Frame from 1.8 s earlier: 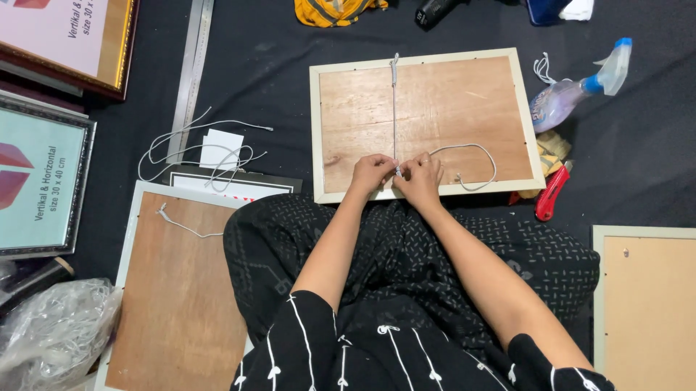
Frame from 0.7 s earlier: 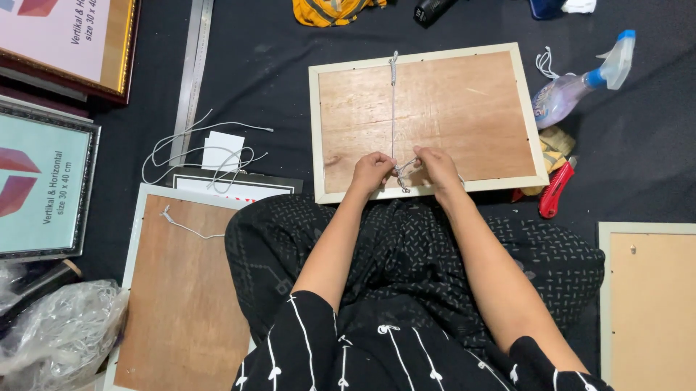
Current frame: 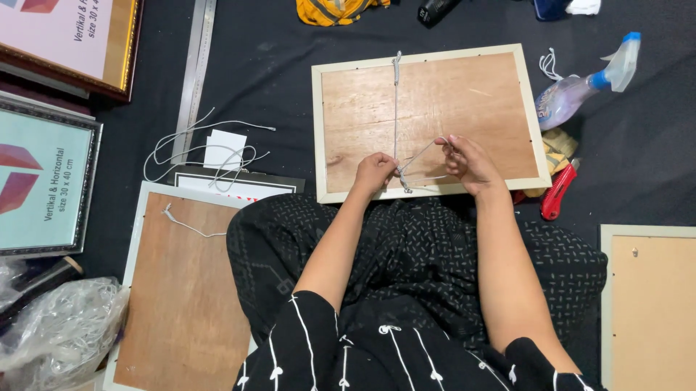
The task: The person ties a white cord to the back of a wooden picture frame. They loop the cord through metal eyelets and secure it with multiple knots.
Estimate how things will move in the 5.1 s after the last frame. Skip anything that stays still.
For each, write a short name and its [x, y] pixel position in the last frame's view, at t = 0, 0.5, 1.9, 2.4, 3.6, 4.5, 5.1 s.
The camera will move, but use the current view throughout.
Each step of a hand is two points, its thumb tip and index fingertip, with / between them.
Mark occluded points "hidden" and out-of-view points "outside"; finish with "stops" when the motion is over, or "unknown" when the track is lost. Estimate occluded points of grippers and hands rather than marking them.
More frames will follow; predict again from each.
right hand: [448, 135]/[438, 141] [456, 127]/[475, 142] [403, 172]/[406, 170] [404, 173]/[406, 171] [395, 181]/[401, 178] [402, 177]/[399, 177] [388, 184]/[399, 179]

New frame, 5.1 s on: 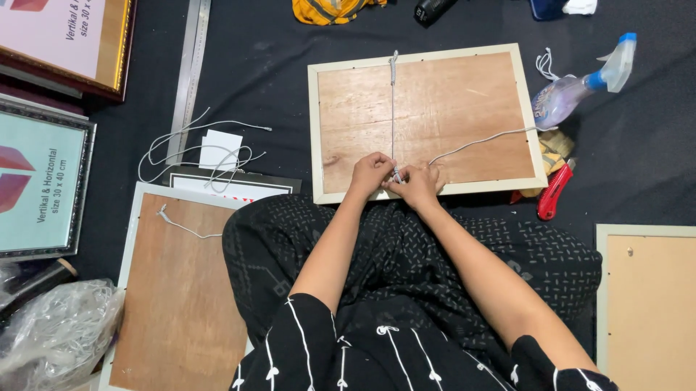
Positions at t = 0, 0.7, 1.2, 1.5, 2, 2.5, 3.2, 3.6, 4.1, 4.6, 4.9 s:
left hand: [395, 165]/[395, 166] [393, 165]/[393, 165] [393, 164]/[394, 166] [393, 163]/[393, 165] [393, 163]/[393, 165] [393, 162]/[393, 164] [393, 162]/[392, 163] [388, 160]/[392, 161] [387, 180]/[392, 177] [380, 193]/[377, 196] [380, 189]/[380, 194]
right hand: [386, 185]/[397, 180] [395, 176]/[398, 180] [409, 156]/[414, 164] [426, 151]/[434, 157] [467, 145]/[471, 142] [392, 182]/[401, 173] [395, 173]/[395, 171] [398, 170]/[396, 170] [397, 172]/[396, 168] [398, 173]/[398, 171] [400, 173]/[400, 176]

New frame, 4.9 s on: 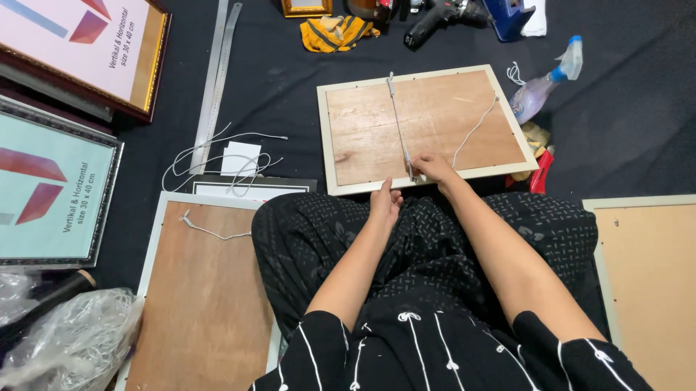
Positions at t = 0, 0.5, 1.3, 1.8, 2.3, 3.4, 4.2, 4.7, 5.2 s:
cream picture frame with plywood back: [421, 127] [419, 138] [395, 153] [392, 148] stops
white cord: [409, 164] [402, 162] [385, 187] [389, 186] [385, 188] [458, 173] [381, 178] [379, 177] [376, 176]
left hand: [391, 177]/[389, 185] [381, 181]/[384, 190] [368, 184]/[371, 179] [394, 181]/[387, 173] [387, 190]/[383, 175] [378, 189]/[375, 176] [381, 178]/[380, 169] [379, 177]/[377, 171] [376, 175]/[375, 169]
right hand: [407, 163]/[407, 166] [399, 163]/[401, 166] [390, 189]/[387, 193] [391, 190]/[388, 194] [392, 190]/[395, 193] unknown

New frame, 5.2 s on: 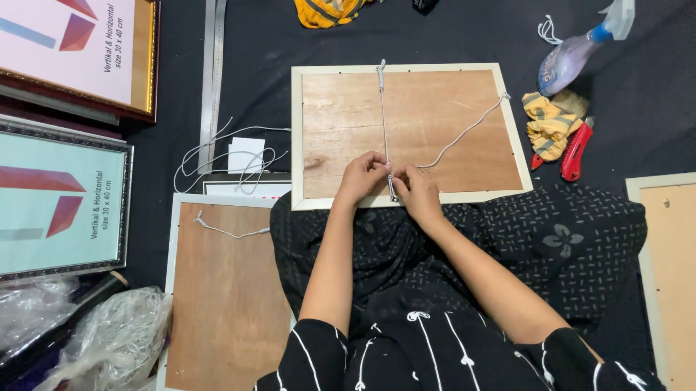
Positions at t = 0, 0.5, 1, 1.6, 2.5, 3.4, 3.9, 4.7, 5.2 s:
white cord: [389, 173] [391, 175] [395, 171] [393, 168] [395, 170] [395, 172] [397, 174] [405, 181] [403, 180]
left hand: [388, 171]/[388, 164] [389, 168]/[389, 162] [391, 163]/[393, 163] [369, 152]/[374, 159] [391, 156]/[391, 161] [372, 153]/[371, 148] [400, 161]/[397, 164] [405, 171]/[405, 170] [404, 179]/[401, 171]
right hand: [393, 180]/[396, 175] [397, 180]/[388, 177] [390, 178]/[387, 172] [383, 177]/[388, 184] [392, 179]/[396, 187] [392, 179]/[390, 183] [398, 179]/[396, 184] [407, 184]/[413, 187] [438, 160]/[435, 170]

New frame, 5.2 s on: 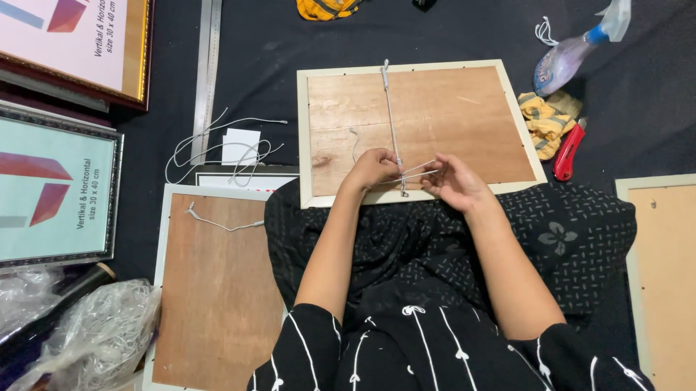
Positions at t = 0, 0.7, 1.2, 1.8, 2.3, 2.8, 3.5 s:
right hand: [437, 155]/[434, 165] [505, 104]/[504, 100] [402, 174]/[405, 170] [404, 175]/[407, 173] [403, 173]/[405, 169] [404, 173]/[410, 171] [404, 173]/[399, 171]

